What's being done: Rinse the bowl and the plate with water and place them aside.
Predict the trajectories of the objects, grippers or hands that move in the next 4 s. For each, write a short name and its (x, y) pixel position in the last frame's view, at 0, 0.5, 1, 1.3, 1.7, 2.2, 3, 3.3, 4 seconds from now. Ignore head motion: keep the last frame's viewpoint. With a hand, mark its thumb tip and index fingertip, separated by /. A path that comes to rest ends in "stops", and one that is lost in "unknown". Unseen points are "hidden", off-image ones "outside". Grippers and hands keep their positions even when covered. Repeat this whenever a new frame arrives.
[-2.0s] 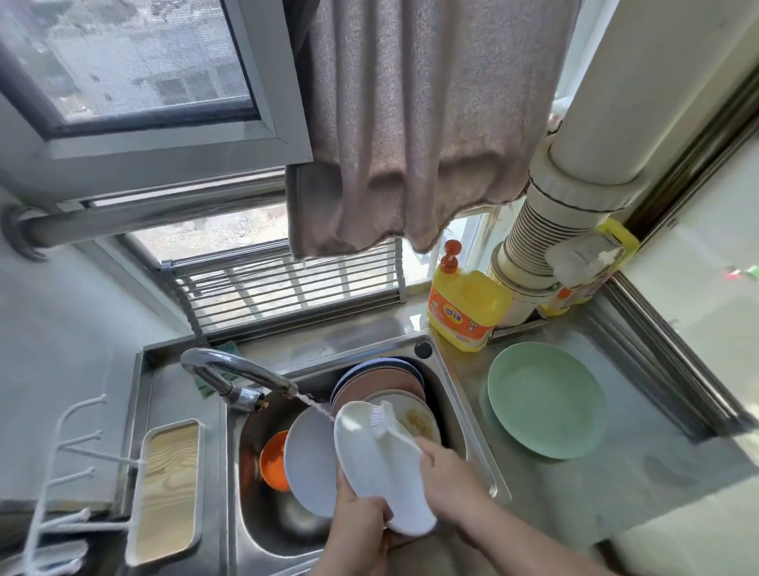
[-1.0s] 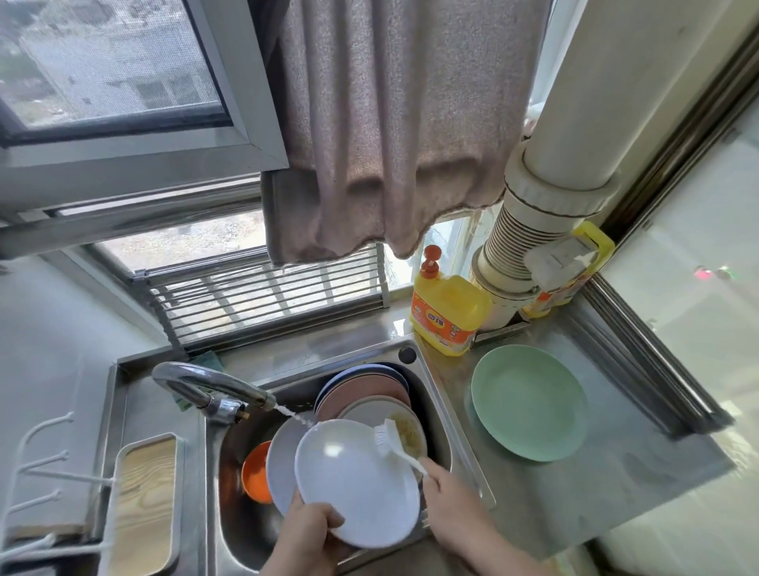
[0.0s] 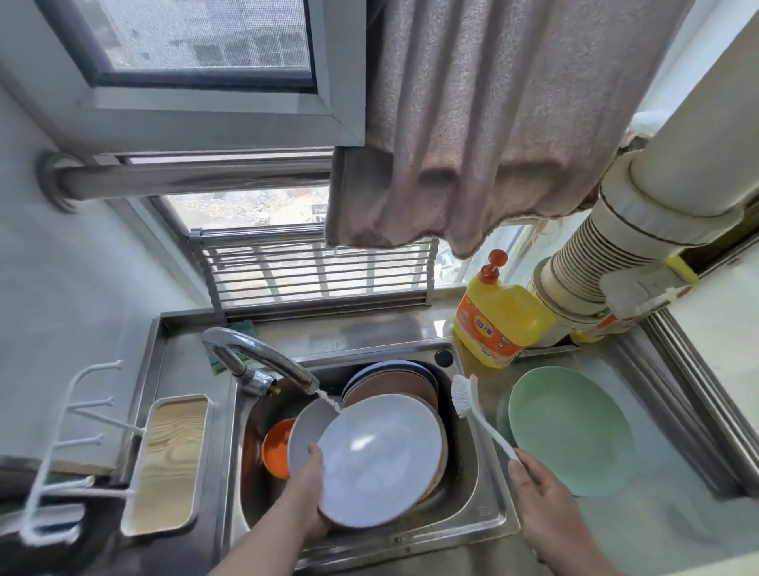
white plate: (378, 460) (330, 431) (368, 425) (351, 426) (336, 422) (353, 425) (414, 445) (402, 442) (395, 455)
white dish brush: (484, 422) (434, 412) (443, 379) (445, 380) (415, 371) (438, 390) (488, 418) (473, 423) (392, 443)
left hand: (314, 438)/(345, 460) (288, 417)/(300, 417) (335, 418)/(347, 411) (312, 430)/(339, 411) (299, 429)/(308, 415) (313, 428)/(312, 419) (344, 375)/(351, 388) (357, 453)/(359, 418) (373, 455)/(378, 441)
right hand: (511, 461)/(505, 447) (458, 444)/(443, 444) (469, 414)/(454, 425) (449, 409)/(444, 428) (400, 404)/(400, 417) (405, 438)/(419, 433) (464, 478)/(484, 476) (447, 483)/(466, 479) (424, 480)/(405, 447)

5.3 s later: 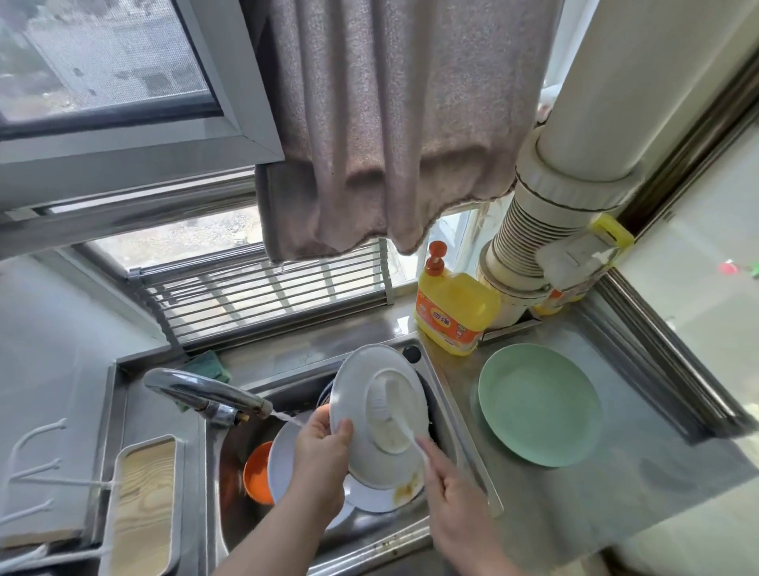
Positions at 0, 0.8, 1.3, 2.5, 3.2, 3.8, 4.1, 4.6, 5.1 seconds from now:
white plate: (378, 417) (361, 410) (377, 427) (351, 468) (316, 459) (319, 427) (344, 434) (316, 466) (305, 468)
white dish brush: (406, 428) (402, 444) (410, 400) (401, 439) (434, 437) (462, 418) (449, 410) (435, 407) (446, 412)
left hand: (348, 418)/(353, 408) (334, 415)/(340, 406) (343, 425)/(350, 412) (331, 504)/(325, 473) (289, 470)/(296, 464) (263, 409)/(307, 420) (275, 414)/(321, 423) (247, 444)/(296, 453) (250, 428)/(281, 448)
right hand: (422, 466)/(408, 436) (423, 483)/(408, 451) (425, 435)/(418, 412) (422, 469)/(405, 443) (457, 467)/(446, 448) (492, 453)/(474, 437) (481, 444)/(465, 428) (465, 438)/(450, 422) (474, 447)/(460, 428)

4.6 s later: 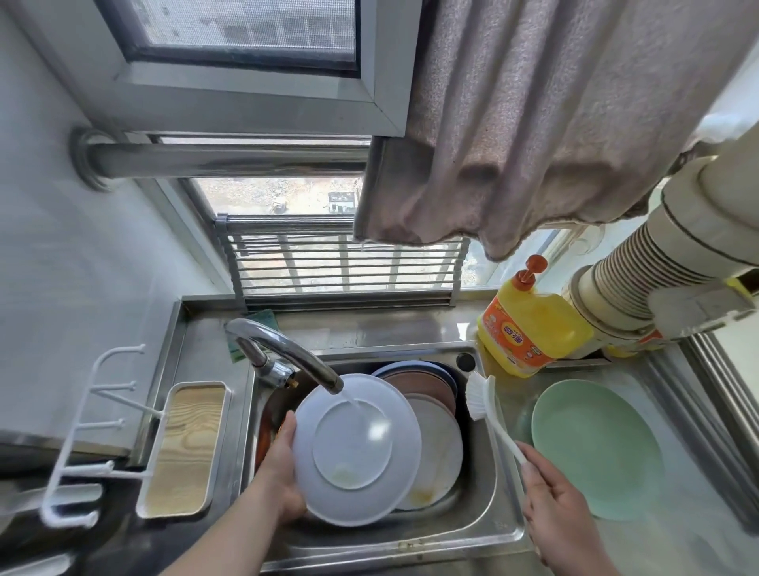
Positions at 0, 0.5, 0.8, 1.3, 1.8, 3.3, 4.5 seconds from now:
white plate: (356, 449) (347, 449) (376, 445) (387, 415) (375, 395) (396, 454) (321, 442)
white dish brush: (498, 425) (511, 434) (515, 434) (523, 438) (520, 440) (470, 402) (418, 390)
left hand: (294, 410)/(337, 431) (304, 397)/(325, 422) (350, 387)/(363, 415) (371, 355)/(376, 382) (348, 334)/(356, 359) (350, 396)/(357, 395) (266, 410)/(286, 422)
right hand: (526, 466)/(514, 445) (537, 478)/(523, 454) (540, 478)/(528, 456) (553, 483)/(539, 459) (547, 484)/(536, 463) (447, 471)/(451, 458) (386, 436)/(400, 438)

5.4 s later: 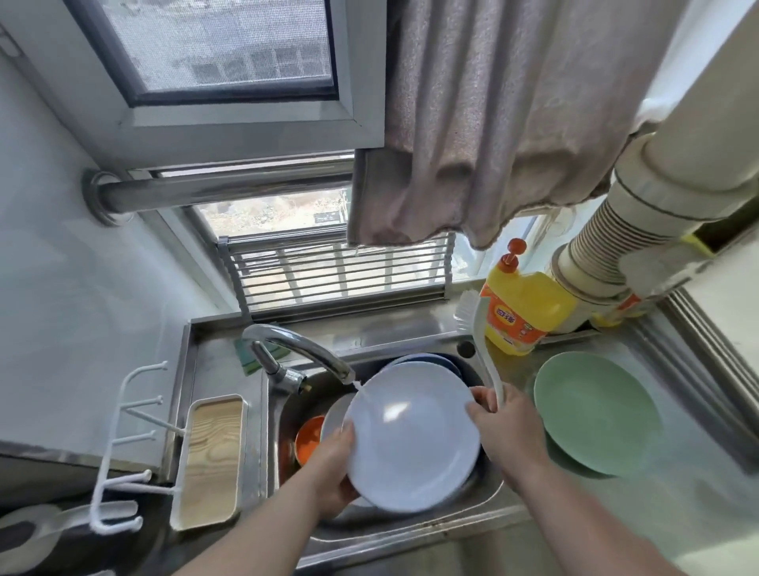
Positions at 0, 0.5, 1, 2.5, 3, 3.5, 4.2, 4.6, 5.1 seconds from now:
white plate: (413, 437) (414, 471) (499, 455) (593, 412) stops
white plate: (443, 423) (443, 423) (443, 423) (418, 436) (363, 427) (382, 439) (390, 398) (342, 396) (360, 395)
white dish brush: (484, 350) (493, 383) (553, 383) (515, 413) (443, 404) (419, 379) (500, 417) (482, 398) (486, 405)
left hand: (353, 420)/(372, 431) (374, 499)/(387, 497) (454, 447)/(457, 428) (378, 435)/(382, 429) (308, 434)/(322, 426) (391, 407)/(370, 406) (351, 412)/(363, 402) (325, 415)/(323, 398) (349, 418)/(339, 402)
right hand: (466, 402)/(469, 403) (484, 442)/(510, 452) (574, 445)/(560, 428) (506, 462)/(522, 475) (418, 452)/(428, 454) (425, 421)/(430, 437) (477, 464)/(503, 489) (468, 447)/(495, 469) (469, 452)/(498, 474)

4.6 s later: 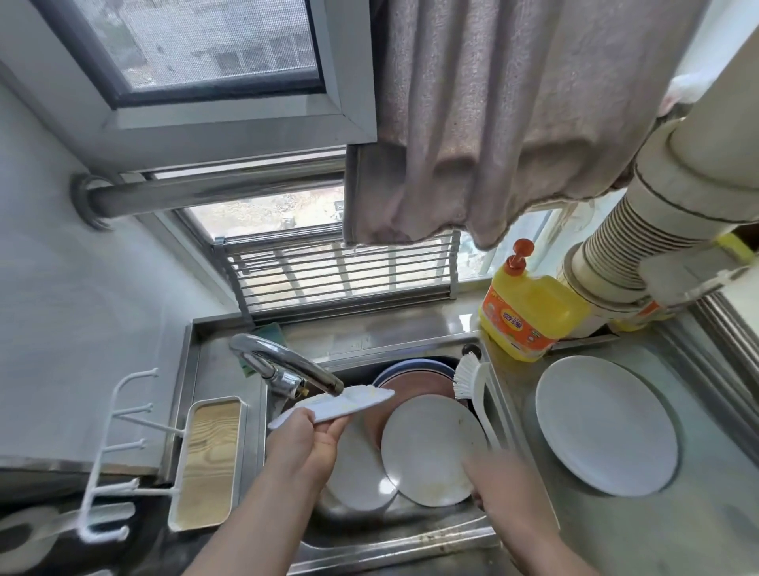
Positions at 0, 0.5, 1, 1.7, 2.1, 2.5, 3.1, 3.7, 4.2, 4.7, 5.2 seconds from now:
white plate: (332, 406) (349, 407) (420, 452) (428, 440) (453, 442) (463, 447) (431, 459) (424, 452) (393, 465) (390, 419) (364, 418)
white dish brush: (482, 410) (485, 417) (487, 440) (527, 480) (509, 475) (488, 471) (483, 471) (486, 437) (465, 465) (490, 421) (452, 401)
left hand: (318, 422)/(318, 404) (340, 428)/(332, 409) (376, 472)/(382, 445) (398, 454)/(398, 433) (421, 455)/(422, 436) (422, 461)/(429, 446) (394, 475)/(397, 459) (386, 475)/(387, 452) (353, 488)/(354, 466) (336, 419)/(351, 414) (320, 435)/(332, 431)
right hand: (464, 462)/(492, 488) (465, 467)/(495, 492) (514, 467)/(509, 492) (563, 494)/(536, 483) (554, 487)/(521, 472) (527, 490)/(497, 472) (515, 497)/(499, 492) (513, 462)/(494, 453) (501, 474)/(481, 475) (481, 455)/(501, 477) (418, 412)/(425, 424)

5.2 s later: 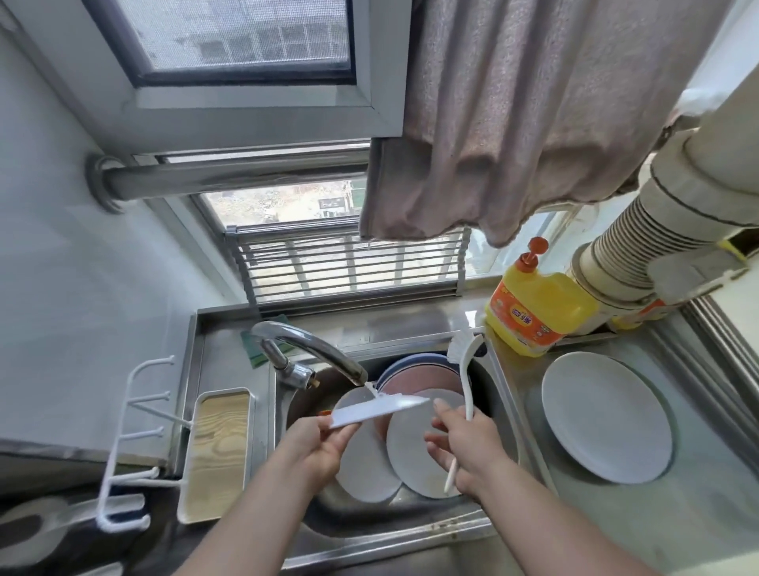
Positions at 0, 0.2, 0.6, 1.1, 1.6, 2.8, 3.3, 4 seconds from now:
white plate: (377, 410) (354, 413) (344, 430) (412, 426) (409, 407) (370, 435) (385, 435) (407, 438)
white dish brush: (467, 392) (427, 382) (419, 375) (499, 390) (502, 394) (460, 384) (469, 393) (482, 374)
left hand: (334, 426)/(344, 422) (312, 441)/(325, 441) (326, 478)/(336, 474) (379, 418)/(363, 411) (347, 388)/(365, 387) (325, 448)/(334, 437) (338, 452)/(349, 401) (360, 440)/(369, 441)
right hand: (434, 403)/(441, 414) (394, 394)/(398, 398) (392, 427)/(407, 410) (467, 439)/(492, 435) (464, 425)/(490, 428) (433, 434)/(445, 425) (445, 438)/(463, 434) (464, 414)/(479, 427)

